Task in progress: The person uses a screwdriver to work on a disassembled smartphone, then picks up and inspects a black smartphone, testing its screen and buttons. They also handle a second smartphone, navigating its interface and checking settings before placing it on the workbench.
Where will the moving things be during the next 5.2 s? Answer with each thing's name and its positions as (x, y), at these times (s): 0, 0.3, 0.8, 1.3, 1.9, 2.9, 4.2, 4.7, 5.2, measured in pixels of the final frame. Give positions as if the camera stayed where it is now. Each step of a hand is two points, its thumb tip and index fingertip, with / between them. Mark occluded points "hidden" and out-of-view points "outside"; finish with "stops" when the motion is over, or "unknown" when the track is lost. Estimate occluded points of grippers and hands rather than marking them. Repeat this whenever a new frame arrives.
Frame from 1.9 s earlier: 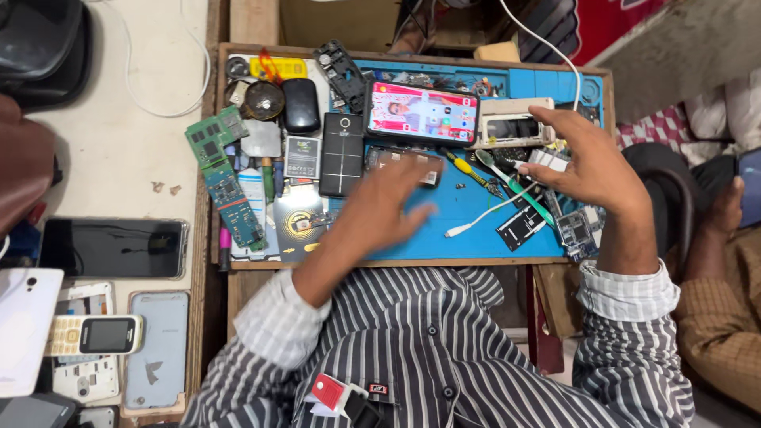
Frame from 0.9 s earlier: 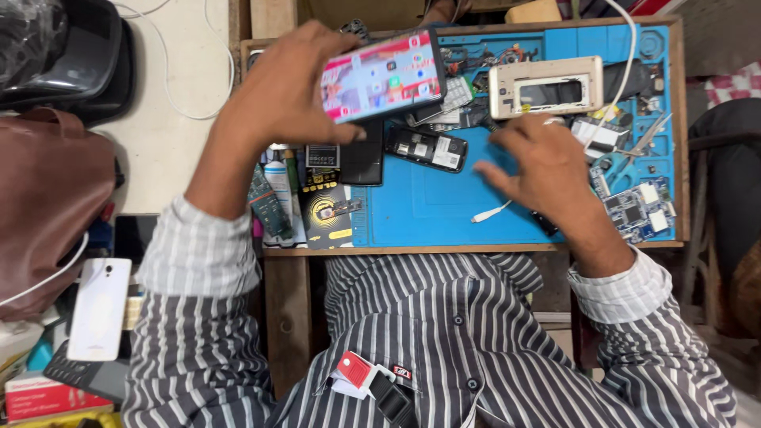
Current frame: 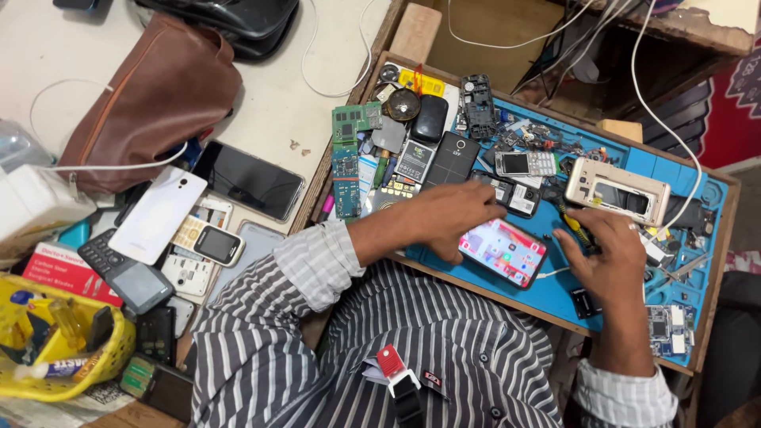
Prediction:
smartphone with red-pink wallpaper: (497, 248) (497, 176) (499, 187) (501, 177) stops
black smartphone with blue screen: hidden hidden outside outside outside outside (647, 220) (650, 223) (649, 226)
left hand: (452, 251)/(496, 210) (459, 200)/(489, 143) (471, 228)/(512, 151) (524, 367)/(592, 327) (576, 387)/(605, 354) (635, 295)/(650, 260) (597, 194)/(644, 227) stops
right hand: (554, 231)/(571, 211) (569, 243)/(587, 226) outside outside outside (726, 250)/outside (625, 278)/(634, 268) (591, 274)/(622, 254) (579, 276)/(620, 245)

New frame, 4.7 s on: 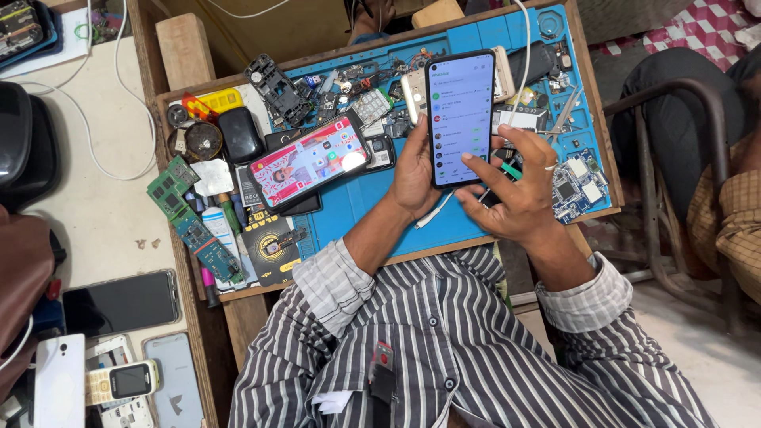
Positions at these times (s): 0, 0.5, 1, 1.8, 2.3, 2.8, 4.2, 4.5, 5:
left hand: (419, 115)/(479, 113) (420, 117)/(480, 113) (420, 118)/(477, 114) (418, 120)/(476, 116) (418, 120)/(474, 120) (418, 121)/(474, 119) (411, 117)/(475, 117) (409, 119)/(463, 113) (408, 119)/(472, 113)
right hand: (456, 191)/(466, 158) (447, 200)/(462, 148) (448, 195)/(462, 148) (454, 196)/(471, 146) (493, 156)/(488, 144) (498, 158)/(498, 138) (486, 185)/(468, 180) (467, 193)/(448, 184) (474, 193)/(456, 188)

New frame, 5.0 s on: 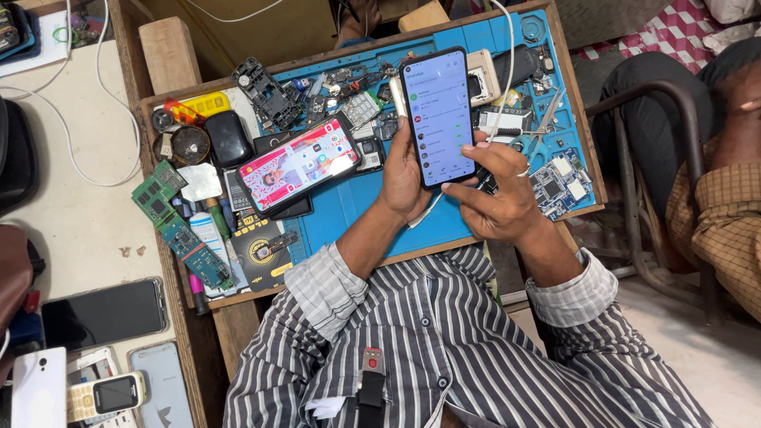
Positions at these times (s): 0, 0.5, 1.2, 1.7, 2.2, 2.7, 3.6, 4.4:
black smartphone with blue screen: (439, 118) (442, 119) (447, 122) (444, 124) (445, 123) (445, 125) (447, 127) (453, 127)
left hand: (399, 119)/(461, 113) (402, 119)/(464, 113) (409, 123)/(462, 119) (408, 122)/(466, 115) (408, 123)/(466, 121) (408, 124)/(465, 120) (409, 127)/(462, 122) (417, 126)/(472, 122)
right hand: (464, 192)/(447, 187) (466, 180)/(485, 134) (486, 152)/(479, 132) (499, 156)/(501, 151) (496, 151)/(487, 133) (493, 155)/(484, 138) (489, 150)/(482, 127) (508, 136)/(499, 113)

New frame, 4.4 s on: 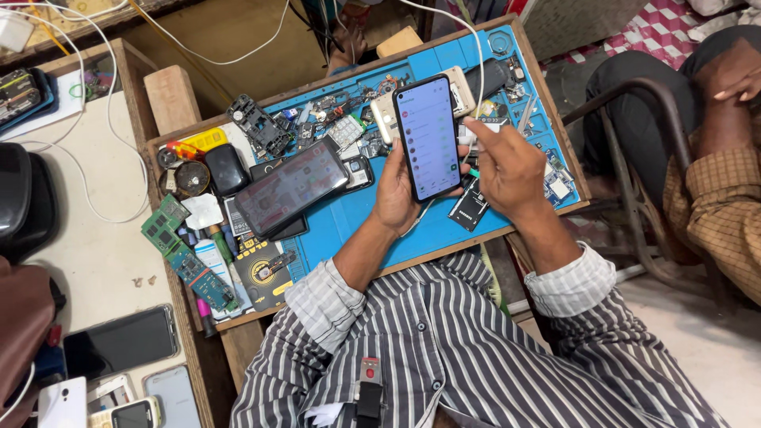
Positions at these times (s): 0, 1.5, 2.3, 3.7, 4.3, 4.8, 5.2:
black smartphone with blue screen: (428, 139) (412, 132) (398, 139) (355, 243) (383, 219) stops
small black keypad phone: hidden hidden hidden (707, 52) (683, 91) (382, 227) (331, 227)
left hand: (393, 141)/(445, 133) (376, 134)/(434, 121) (364, 139)/(428, 130) (362, 253)/(366, 247) (395, 259)/(359, 193) (390, 223)/(358, 174) (364, 226)/(338, 184)
right hand: (479, 144)/(466, 122) (454, 192)/(441, 185) (508, 149)/(507, 146) (741, 132)/(750, 122) (672, 105)/(690, 98) (387, 256)/(397, 235) (510, 171)/(531, 143)

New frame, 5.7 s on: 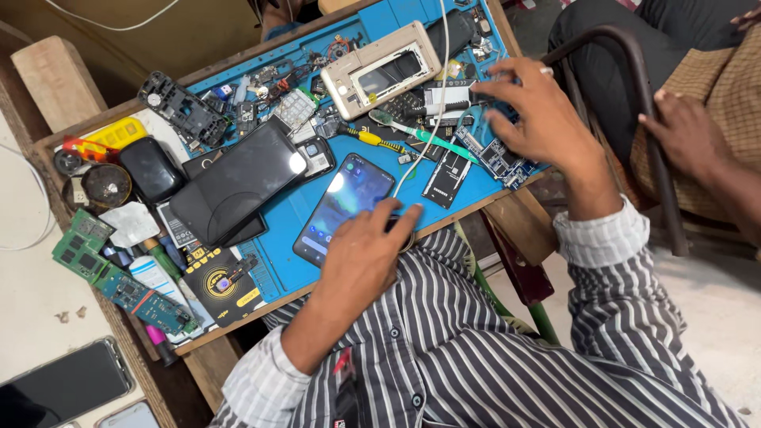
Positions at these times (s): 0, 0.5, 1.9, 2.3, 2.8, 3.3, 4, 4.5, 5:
small black keypad phone: (392, 224) (437, 184) (215, 233) (150, 223) (202, 229) (204, 240) (208, 239) (214, 231) (208, 232)
left hand: (386, 241)/(415, 205) (434, 210)/(456, 177) (242, 226)/(225, 186) (184, 211)/(141, 189) (215, 216)/(207, 192) (214, 229)/(206, 194) (225, 229)/(209, 195) (230, 220)/(214, 186) (230, 220)/(211, 190)
right hand: (497, 116)/(484, 87) (507, 82)/(497, 55) (519, 142)/(528, 130) (506, 316)/(495, 303) (509, 317)/(494, 302) (516, 310)/(507, 299) (524, 324)/(504, 305) (513, 316)/(498, 301) (414, 99)/(389, 52)

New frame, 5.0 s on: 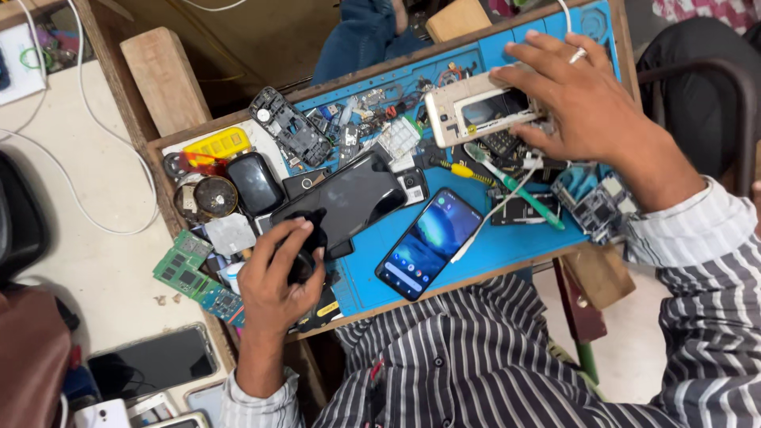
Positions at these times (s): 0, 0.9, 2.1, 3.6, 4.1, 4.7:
small black keypad phone: (300, 264) (281, 249) (289, 253) (289, 252) (292, 256) (288, 251)
gold phone housing frame: (485, 107) (495, 89) (426, 101) stops
black keypad phone front cover: (504, 147) (504, 147) (510, 108) (512, 74) stops
small green circuit board: hidden hidden hidden (497, 132) (502, 136) (461, 83)
left hand: (318, 248)/(306, 225) (306, 229)/(287, 212) (309, 235)/(291, 210) stops
right hand: (520, 131)/(504, 79) (521, 120)/(529, 80) (527, 139)/(525, 106) (495, 146)/(501, 124) (512, 135)/(511, 140) (553, 126)/(563, 94)

